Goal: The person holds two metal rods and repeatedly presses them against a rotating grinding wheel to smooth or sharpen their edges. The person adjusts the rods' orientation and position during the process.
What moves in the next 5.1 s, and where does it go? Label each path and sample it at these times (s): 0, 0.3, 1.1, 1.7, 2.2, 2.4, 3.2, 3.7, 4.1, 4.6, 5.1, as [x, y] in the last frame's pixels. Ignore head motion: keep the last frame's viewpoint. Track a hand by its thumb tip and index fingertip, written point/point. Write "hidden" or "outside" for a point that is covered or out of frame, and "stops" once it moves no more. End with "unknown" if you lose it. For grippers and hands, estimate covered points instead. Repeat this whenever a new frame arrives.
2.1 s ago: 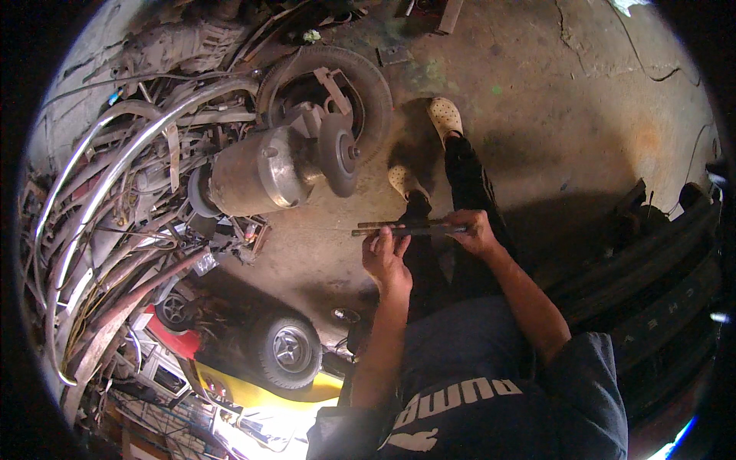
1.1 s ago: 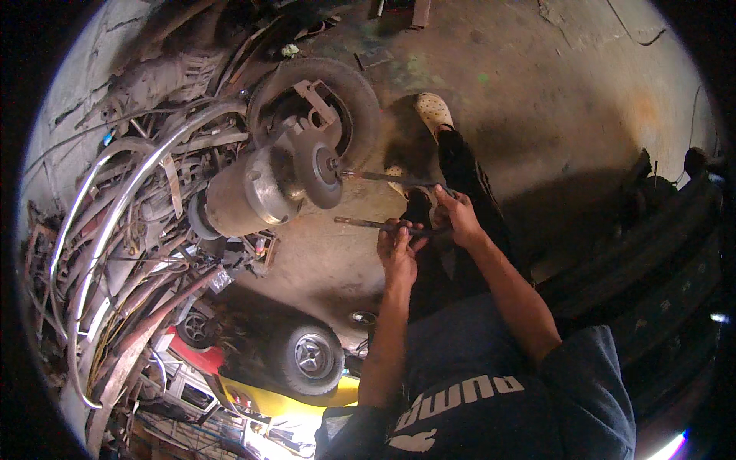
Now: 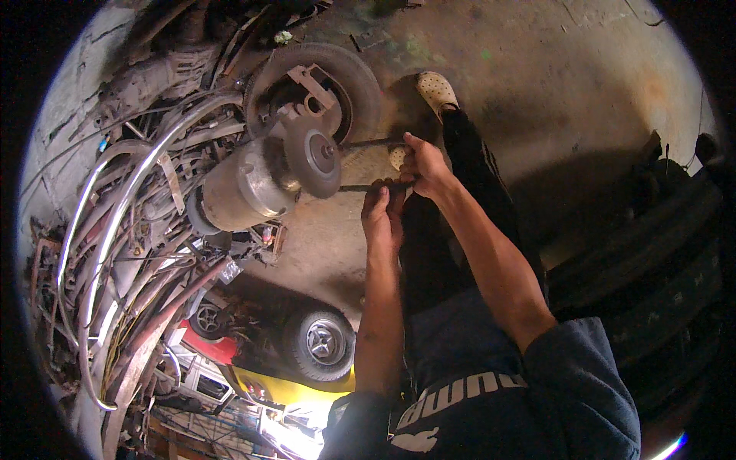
dark U-shaped metal rod (U-bolt): [379, 143] [371, 139] [375, 137] [381, 136] [385, 134] [387, 135] [389, 144] [396, 150] [408, 148] [400, 153] [405, 160]
left hand: [383, 188]/[382, 179] [374, 186]/[375, 177] [379, 186]/[382, 177] [387, 187]/[392, 179] [397, 186]/[397, 175] [401, 185]/[402, 175] [399, 188]/[399, 182] [396, 186]/[397, 183] [412, 183]/[413, 181] [397, 182]/[397, 182] [400, 181]/[400, 181]
right hand: [406, 136]/[412, 150] [397, 131]/[400, 146] [401, 129]/[404, 143] [412, 128]/[416, 144] [420, 125]/[421, 139] [423, 124]/[422, 138] [426, 135]/[431, 146] [428, 143]/[432, 152] [444, 143]/[449, 152] [434, 150]/[431, 153] [436, 158]/[424, 157]

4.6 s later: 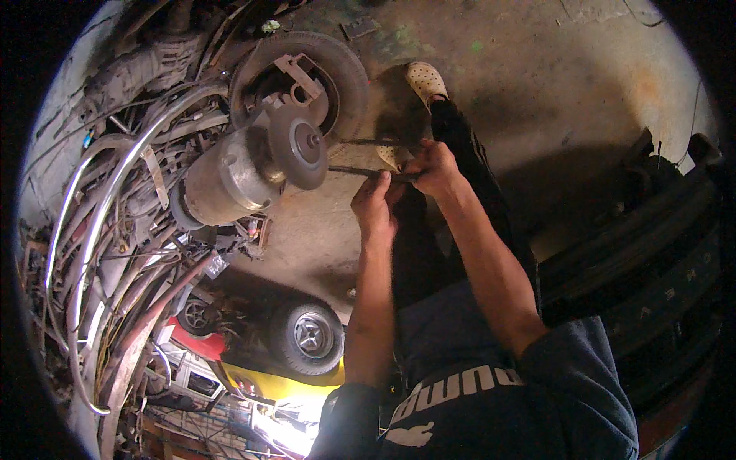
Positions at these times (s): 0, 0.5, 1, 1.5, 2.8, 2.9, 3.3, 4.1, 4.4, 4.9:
dark U-shaped metal rod (U-bolt): [389, 143] [393, 150] [412, 137] [414, 137] [363, 159] [364, 157] [354, 153] [349, 145] [357, 167] [365, 177]
left hand: [385, 173]/[386, 173] [388, 172]/[389, 171] [417, 179]/[417, 177] [415, 184]/[411, 178] [378, 177]/[375, 170] [378, 176]/[376, 169] [374, 175]/[373, 168] [371, 174]/[366, 168] [375, 200]/[366, 190] [377, 222]/[373, 215]
right hand: [423, 141]/[420, 144] [425, 149]/[413, 147] [455, 143]/[459, 156] [457, 150]/[463, 164] [395, 155]/[407, 154] [394, 153]/[410, 153] [386, 144]/[407, 147] [386, 138]/[399, 138] [408, 174]/[411, 178] [394, 167]/[403, 180]

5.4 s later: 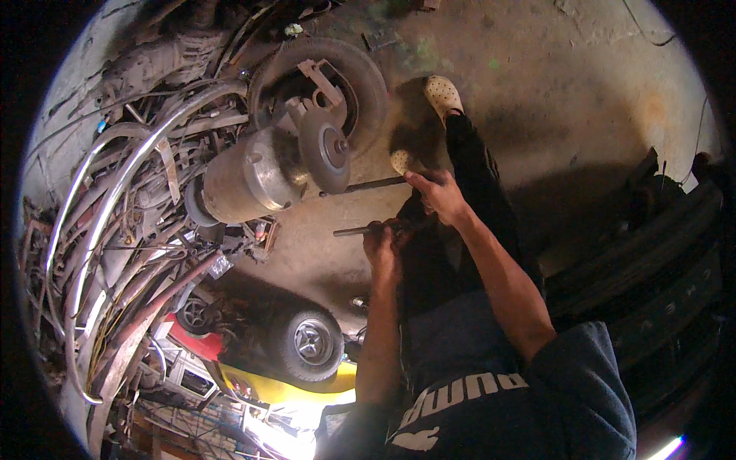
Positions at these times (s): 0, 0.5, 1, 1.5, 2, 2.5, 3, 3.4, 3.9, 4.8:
dark U-shaped metal rod (U-bolt): [379, 183] [375, 183] [381, 183] [383, 185] [388, 185] [393, 186] [394, 186] [396, 186] [394, 180] [391, 151]
left hand: [390, 227]/[384, 223] [384, 227]/[377, 223] [389, 227]/[385, 221] [394, 227]/[389, 224] [400, 228]/[396, 223] [409, 229]/[406, 225] [411, 230]/[405, 223] [414, 230]/[407, 222] [407, 228]/[402, 222] [399, 197]/[397, 192]
right hand: [409, 173]/[411, 185] [401, 174]/[404, 185] [409, 175]/[411, 176] [414, 177]/[417, 187] [421, 177]/[424, 189] [432, 179]/[436, 192] [434, 179]/[440, 193] [437, 181]/[439, 191] [429, 171]/[433, 186] [419, 141]/[424, 153]

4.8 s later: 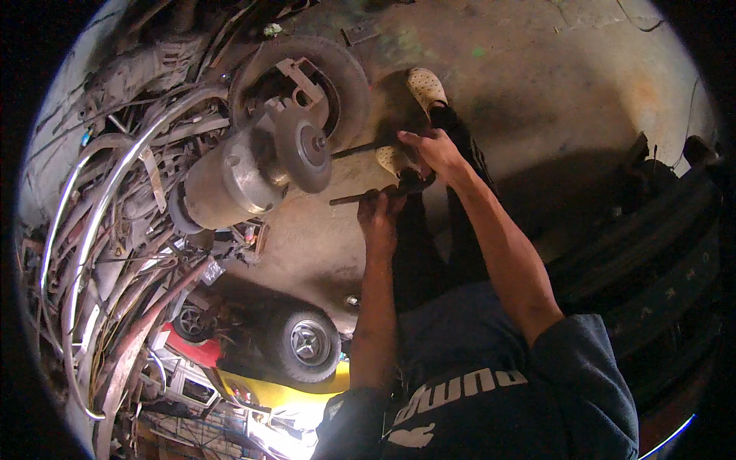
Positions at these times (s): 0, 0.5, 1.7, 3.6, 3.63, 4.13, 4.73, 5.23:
dark U-shaped metal rod (U-bolt): [373, 146] [368, 142] [362, 150] [360, 185] [360, 185] [367, 165] [365, 175] [369, 181]
left hand: [384, 193]/[381, 188] [376, 190]/[372, 185] [367, 199]/[366, 195] [372, 232]/[368, 226] [373, 233]/[369, 227] [374, 213]/[373, 208] [377, 221]/[374, 216] [384, 228]/[380, 222]
right hand: [401, 134]/[407, 146] [395, 133]/[401, 145] [388, 141]/[395, 153] [389, 176]/[395, 188] [391, 176]/[396, 188] [395, 157]/[399, 170] [394, 170]/[399, 179] [404, 174]/[412, 186]

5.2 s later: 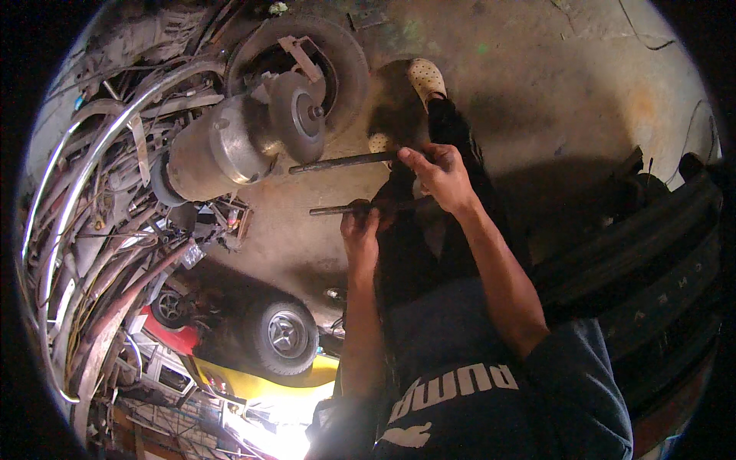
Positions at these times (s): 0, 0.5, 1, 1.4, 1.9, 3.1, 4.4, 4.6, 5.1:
dark U-shaped metal rod (U-bolt): [363, 159] [371, 160] [373, 159] [375, 152] [374, 156] [368, 157] [359, 153] [355, 149] [350, 151]
left hand: [375, 212]/[370, 205] [381, 211]/[379, 206] [384, 214]/[379, 206] [382, 205]/[379, 200] [384, 210]/[380, 206] [377, 211]/[367, 204] [377, 200]/[370, 191] [371, 197]/[368, 190] [368, 198]/[365, 191]
right hand: [403, 151]/[410, 166] [413, 155]/[415, 163] [415, 151]/[419, 166] [414, 144]/[417, 159] [414, 148]/[418, 164] [413, 153]/[414, 166] [401, 145]/[408, 159] [397, 142]/[401, 153] [389, 146]/[396, 152]

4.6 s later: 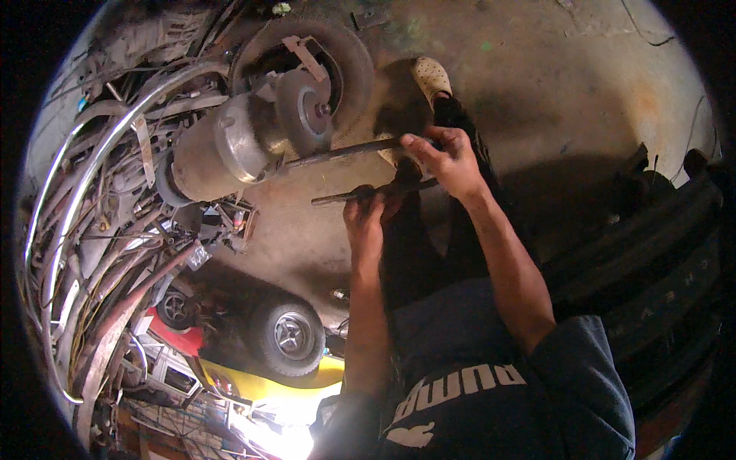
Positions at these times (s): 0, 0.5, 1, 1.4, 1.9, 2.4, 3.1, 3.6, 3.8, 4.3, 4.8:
dark U-shaped metal rod (U-bolt): [362, 147] [358, 149] [344, 115] [335, 147] [333, 134] [345, 153] [353, 157] [355, 155] [354, 158] [344, 151] [360, 160]
left hand: [378, 195]/[376, 189] [376, 197]/[373, 190] [357, 176]/[354, 169] [355, 192]/[354, 185] [353, 187]/[350, 181] [369, 200]/[366, 193] [368, 205]/[365, 198] [369, 203]/[368, 198] [369, 205]/[366, 199] [362, 199]/[361, 195] [371, 207]/[368, 200]
right hand: [405, 139]/[409, 151] [397, 143]/[404, 150] [391, 112]/[394, 125] [371, 134]/[379, 136] [379, 125]/[386, 134] [390, 143]/[396, 151] [388, 146]/[393, 154] [388, 148]/[397, 158] [389, 149]/[397, 158] [391, 140]/[396, 151] [394, 150]/[401, 160]

